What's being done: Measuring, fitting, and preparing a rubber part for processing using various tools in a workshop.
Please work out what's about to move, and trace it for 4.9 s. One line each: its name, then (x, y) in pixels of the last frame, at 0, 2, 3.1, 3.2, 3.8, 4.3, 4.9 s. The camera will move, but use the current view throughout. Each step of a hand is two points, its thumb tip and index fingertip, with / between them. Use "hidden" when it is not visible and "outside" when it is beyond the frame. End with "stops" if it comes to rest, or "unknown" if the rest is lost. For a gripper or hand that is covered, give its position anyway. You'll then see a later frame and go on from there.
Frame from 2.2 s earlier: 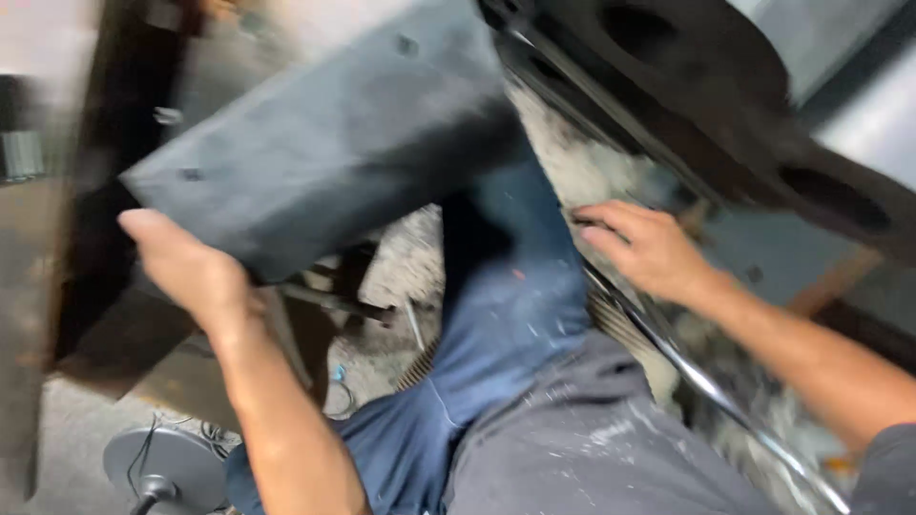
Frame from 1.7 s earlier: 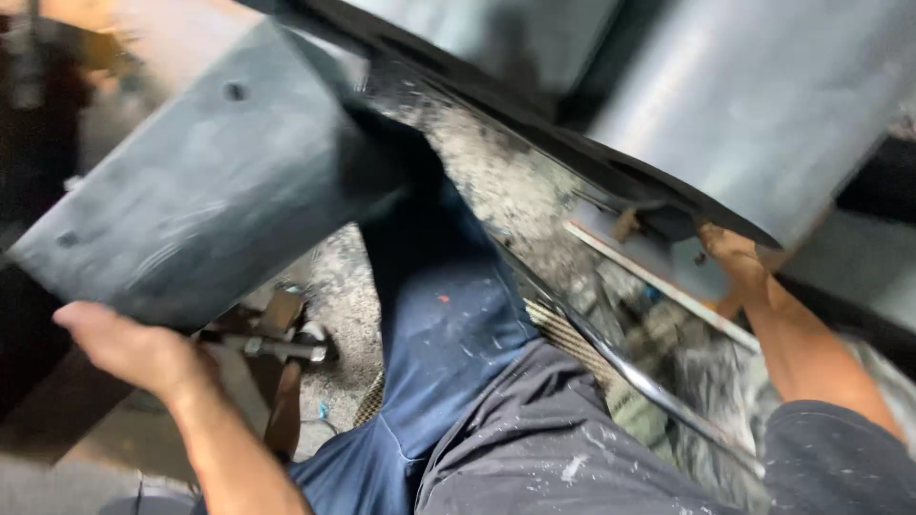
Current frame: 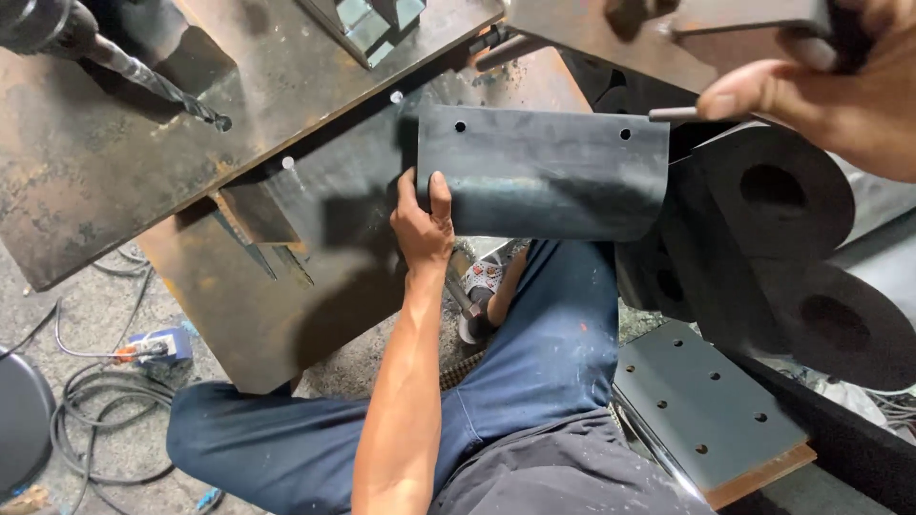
black rubber block with two holes: (544, 175) (551, 173) (563, 191) (563, 194) (583, 155) (574, 127) (550, 111)
rusty steel jig with two pins and handle: hidden hidden (592, 93) (598, 95) (638, 79) (609, 74) (584, 64)
left hand: (437, 174)/(422, 165) (437, 175)/(423, 168) (450, 181)/(442, 186) (448, 183)/(442, 192) outside outside outside

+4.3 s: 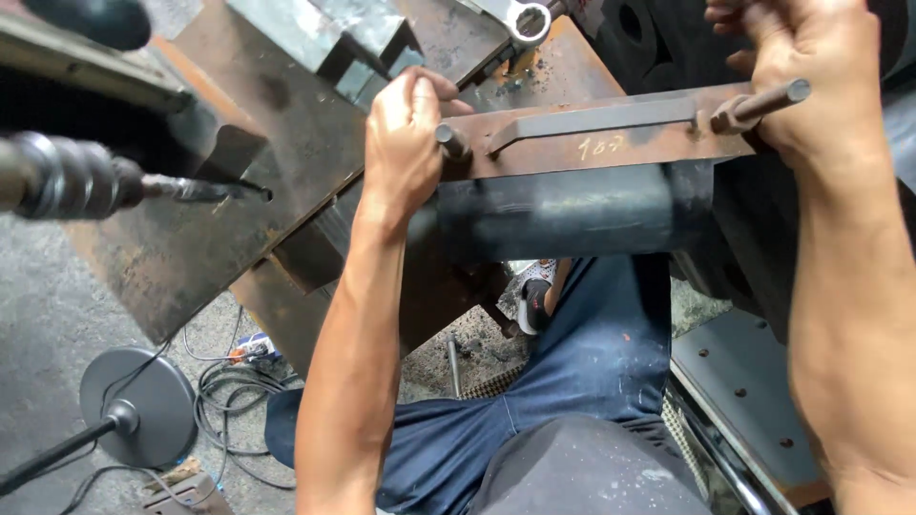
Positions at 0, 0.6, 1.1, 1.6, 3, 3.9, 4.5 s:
black rubber block with two holes: (575, 205) (552, 179) outside outside outside (564, 5) (556, 34)
rusty steel jig with two pins and handle: (608, 134) (584, 110) (607, 14) outside (580, 33) (573, 38) (565, 67)
left hand: (426, 69)/(451, 87) (418, 65)/(438, 74) (412, 25)/(417, 12) (394, 59)/(417, 72) (408, 81)/(417, 108) (409, 110)/(406, 128) (397, 106)/(412, 135)
right hand: outside outside/(681, 17) outside outside outside outside outside

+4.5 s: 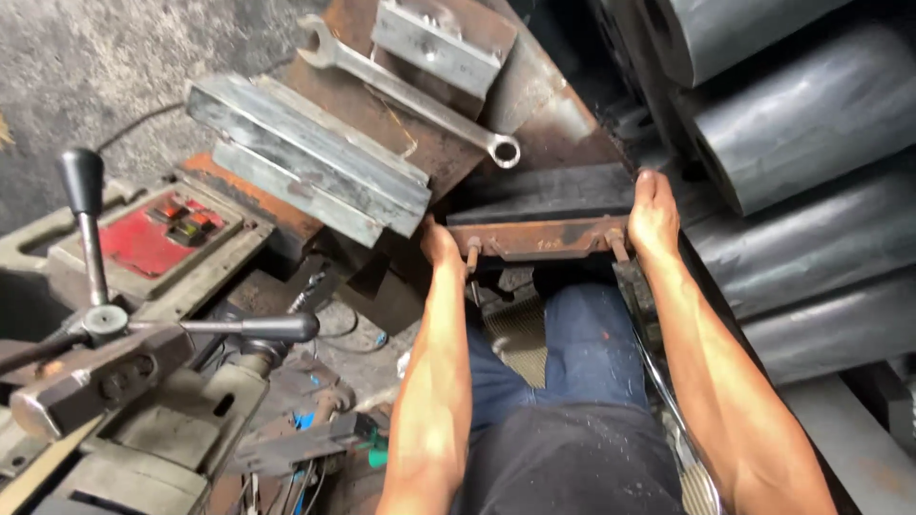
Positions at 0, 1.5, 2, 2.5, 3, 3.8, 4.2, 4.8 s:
black rubber block with two holes: (541, 205) (543, 208) (542, 226) (540, 217) (537, 224) (559, 262) (542, 265) (579, 205)
rusty steel jig with two pins and handle: (541, 239) (542, 246) (542, 282) (535, 269) (532, 277) (547, 314) (536, 322) (581, 252)
left hand: (426, 219)/(435, 222) (424, 223)/(422, 222) (446, 250)/(438, 236) (457, 241)/(449, 225) (464, 243)/(464, 238) (481, 324)/(466, 286) (473, 288)/(463, 270) (501, 170)/(499, 176)
right hand: (648, 175)/(643, 174) (648, 198)/(635, 186) (622, 271)/(626, 232) (599, 256)/(614, 220) (590, 255)/(603, 229) (608, 294)/(628, 253) (602, 274)/(619, 247) (645, 232)/(624, 238)

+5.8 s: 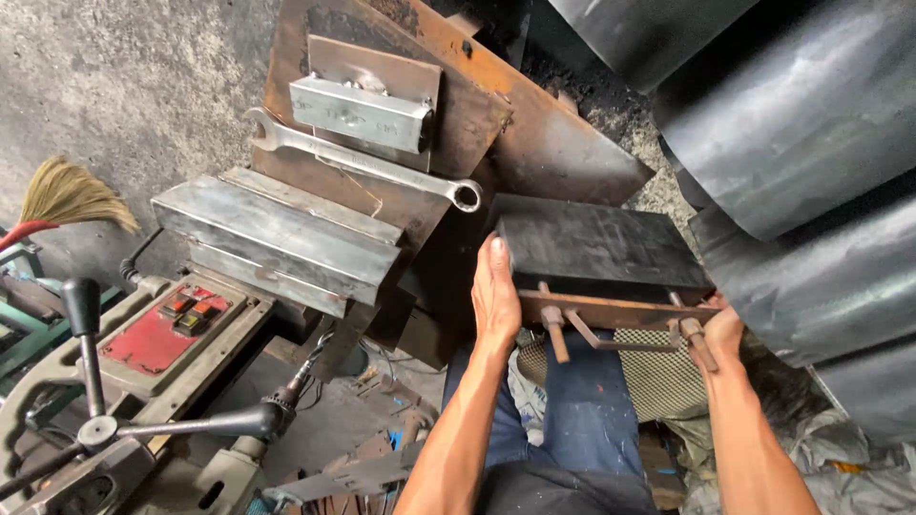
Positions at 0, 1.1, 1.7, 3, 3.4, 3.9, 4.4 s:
black rubber block with two holes: (598, 250) (609, 227) (615, 219) (575, 231) (561, 277) (549, 273) (516, 224)
rusty steel jig with two pins and handle: (618, 315) (618, 280) (628, 277) (587, 282) (567, 331) (551, 332) (522, 265)
left hand: (493, 232)/(494, 227) (495, 204)/(500, 204) (504, 204)/(513, 202) (474, 242)/(467, 227) (483, 327)/(472, 291) (467, 323)/(455, 294) (425, 253)/(440, 250)
right hand: (726, 247)/(695, 241) (765, 298)/(730, 283) (762, 289)/(732, 278) (680, 245)/(671, 242) (659, 290)/(659, 260) (641, 295)/(653, 257) (606, 254)/(608, 215)

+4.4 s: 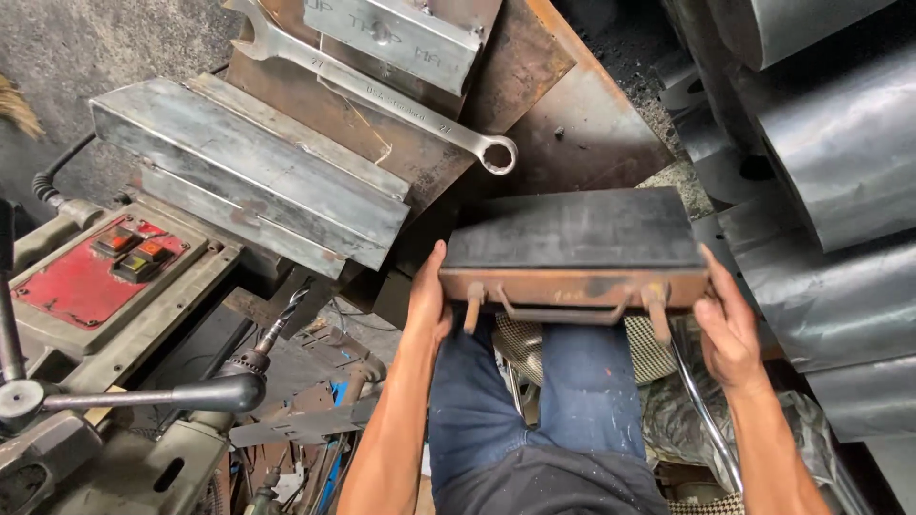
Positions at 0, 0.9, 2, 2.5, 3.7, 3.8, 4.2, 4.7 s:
black rubber block with two holes: (572, 236) (571, 240) (545, 196) (554, 197) (560, 211) (555, 215) (564, 211) (569, 198)
rusty steel jig with two pins and handle: (572, 289) (572, 300) (545, 254) (543, 236) (557, 215) (553, 220) (559, 225) (558, 213)
large silver combination wrench: (372, 92) (372, 92) (372, 92) (372, 92) (541, 292) (550, 299) (553, 268) (539, 264)
left hand: (441, 247)/(457, 245) (460, 295)/(437, 281) (453, 268)/(446, 258) (453, 257)/(435, 249) (418, 249)/(429, 239) (421, 249)/(431, 239) (442, 244)/(432, 239) (444, 241)/(433, 235)
right hand: (700, 303)/(700, 249) (680, 304)/(712, 253) (632, 245)/(652, 197) (501, 266)/(503, 250) (539, 372)/(544, 382) (539, 371)/(539, 379) (535, 320)/(557, 332) (528, 334)/(543, 334)

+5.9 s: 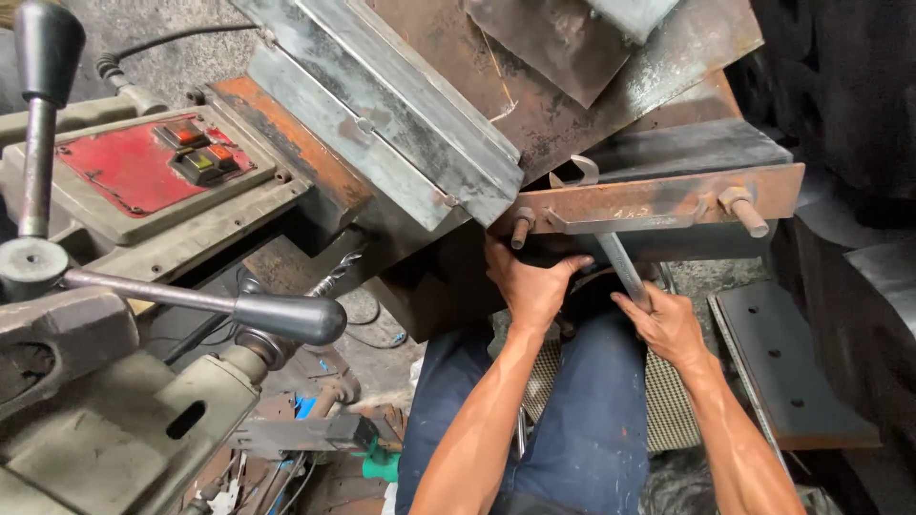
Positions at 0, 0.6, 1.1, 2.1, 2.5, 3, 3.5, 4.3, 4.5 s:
black rubber block with two holes: (658, 179) (662, 188) (690, 168) (688, 138) (687, 91) (647, 117) (643, 146) (644, 150) (651, 146)
rusty steel jig with two pins and handle: (644, 203) (645, 209) (670, 196) (671, 155) (669, 76) (635, 134) (634, 155) (635, 169) (642, 166)
large silver combination wrench: (617, 257) (613, 265) (629, 255) (631, 232) (624, 205) (593, 218) (601, 239) (585, 255) (591, 253)
left hand: (587, 263)/(523, 226) (581, 254)/(521, 214) (607, 236)/(512, 204) (582, 218)/(551, 224) (564, 138)/(476, 145) (549, 212)/(517, 194) (524, 221)/(516, 209) (510, 237)/(512, 224) (503, 234)/(509, 222)
right hand: (618, 297)/(638, 306) (613, 310)/(626, 316) (649, 288)/(642, 321) (650, 253)/(653, 289) (646, 259)/(649, 304) (600, 267)/(598, 290) (608, 264)/(607, 268) (582, 283)/(586, 301) (586, 283)/(588, 295)

